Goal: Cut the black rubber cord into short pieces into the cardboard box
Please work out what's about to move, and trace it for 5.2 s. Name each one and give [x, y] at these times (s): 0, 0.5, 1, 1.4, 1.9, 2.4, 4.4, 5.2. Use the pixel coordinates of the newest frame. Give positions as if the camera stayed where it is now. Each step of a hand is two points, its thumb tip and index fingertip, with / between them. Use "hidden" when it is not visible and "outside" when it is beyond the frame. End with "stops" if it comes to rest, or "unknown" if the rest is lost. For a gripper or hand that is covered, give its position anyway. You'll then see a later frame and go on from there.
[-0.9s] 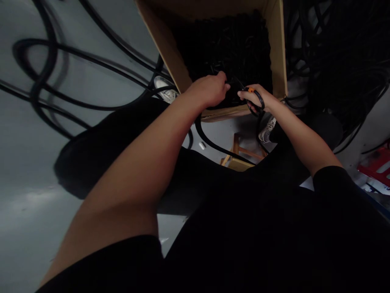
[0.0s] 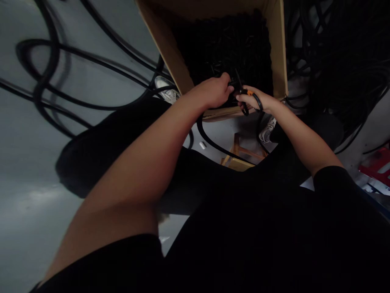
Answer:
left hand: [232, 91]/[230, 85] [234, 92]/[231, 86] [231, 88]/[227, 81] [234, 89]/[225, 82] [235, 91]/[230, 83] [232, 92]/[232, 87] [236, 94]/[235, 89] [235, 85]/[227, 77]
right hand: [230, 99]/[237, 96] [230, 98]/[236, 98] [234, 93]/[243, 94] [236, 95]/[245, 95] [229, 99]/[236, 96] [229, 98]/[240, 96] [231, 103]/[238, 100] [229, 86]/[241, 90]

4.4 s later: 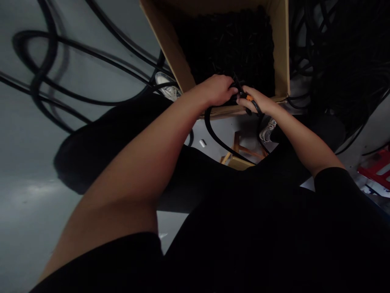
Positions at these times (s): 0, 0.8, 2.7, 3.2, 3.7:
black scissors with orange band: [244, 95] [250, 89] [231, 84] [241, 73] [233, 83]
long black rubber cord: [233, 85] [229, 76] [233, 42] [228, 24] [213, 48]
left hand: [238, 93]/[236, 88] [237, 83]/[229, 75] [241, 61]/[236, 50] [240, 41]/[235, 35] [231, 66]/[223, 55]
right hand: [232, 101]/[239, 99] [231, 85]/[242, 89] [226, 94]/[228, 75] [240, 85]/[242, 69] [226, 91]/[231, 75]

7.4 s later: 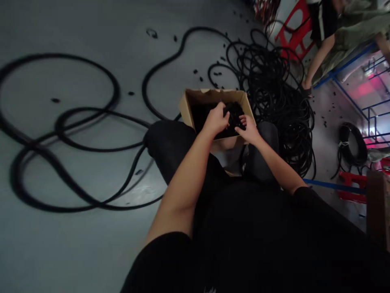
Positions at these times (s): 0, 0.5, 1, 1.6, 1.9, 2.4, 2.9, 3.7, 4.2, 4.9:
black scissors with orange band: hidden [237, 124] [239, 104] [234, 109] [234, 112] [234, 115] stops
long black rubber cord: [227, 110] [233, 113] [219, 89] [220, 92] [219, 101] [219, 103] [219, 107] [220, 112] stops
left hand: [228, 112]/[228, 111] [235, 115]/[231, 115] [224, 96]/[223, 96] [223, 94]/[219, 98] [222, 103]/[221, 104] [221, 106]/[220, 107] [221, 109]/[218, 110] [221, 116]/[218, 118] [222, 114]/[219, 118] unknown

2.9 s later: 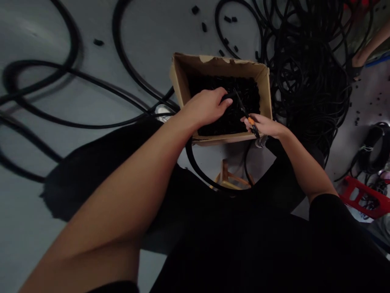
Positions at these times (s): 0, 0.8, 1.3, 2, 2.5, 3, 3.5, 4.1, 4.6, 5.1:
long black rubber cord: [227, 97] [229, 105] [229, 108] [228, 107] [228, 106] [231, 108] [223, 102] [231, 104] [233, 105] [229, 108]
left hand: [230, 102]/[226, 101] [228, 112]/[225, 112] [230, 112]/[227, 112] unknown
right hand: [238, 123]/[245, 125] [236, 122]/[240, 129] [235, 116]/[245, 120] [240, 107]/[245, 119] [238, 114]/[246, 118] [243, 107]/[248, 117] [239, 115]/[248, 118] [238, 107]/[244, 116] [235, 108]/[245, 112] [239, 111]/[250, 116]

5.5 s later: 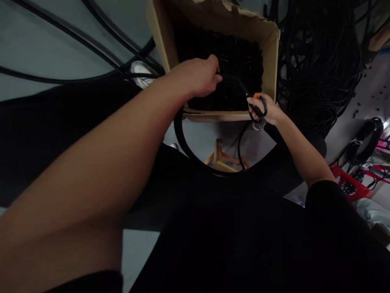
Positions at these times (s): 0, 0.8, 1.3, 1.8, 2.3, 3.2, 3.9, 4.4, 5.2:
black scissors with orange band: [252, 102] [248, 91] [247, 89] [245, 94] [246, 101] [245, 91] [245, 90] [247, 101] [244, 91]
long black rubber cord: [222, 76] [233, 81] [233, 80] [226, 77] [225, 82] [233, 79] [229, 77] [223, 79] [230, 78]
left hand: [217, 78]/[214, 71] [229, 85]/[229, 78] [230, 85]/[236, 81] [224, 82]/[230, 75] [222, 87]/[224, 78] [234, 85]/[234, 77] [230, 83]/[229, 73] [220, 83]/[220, 77] [230, 83]/[232, 76]
right hand: [236, 93]/[251, 100] [235, 76]/[241, 91] [232, 79]/[240, 90] [228, 93]/[238, 97] [229, 102]/[239, 104] [233, 95]/[239, 93] [230, 86]/[239, 95] [232, 99]/[240, 100] [232, 92]/[234, 89]

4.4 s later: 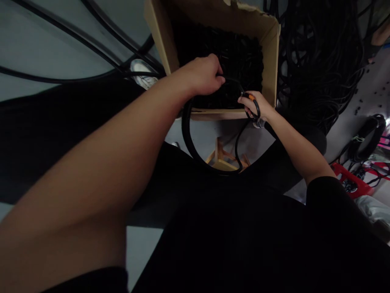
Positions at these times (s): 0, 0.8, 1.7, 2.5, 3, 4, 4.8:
black scissors with orange band: [247, 98] [244, 88] [244, 98] [244, 93] stops
long black rubber cord: [222, 77] [230, 75] [227, 78] [232, 80] stops
left hand: [220, 81]/[220, 75] [230, 80]/[232, 73] [226, 84]/[228, 75] [235, 87]/[234, 82] [234, 89]/[234, 77] [231, 85]/[233, 77] [236, 86]/[236, 78]
right hand: [232, 97]/[240, 98] [232, 90]/[234, 87] [226, 99]/[239, 100] [228, 97]/[236, 95] [224, 90]/[235, 96] [232, 94]/[234, 92] [230, 88]/[239, 96]

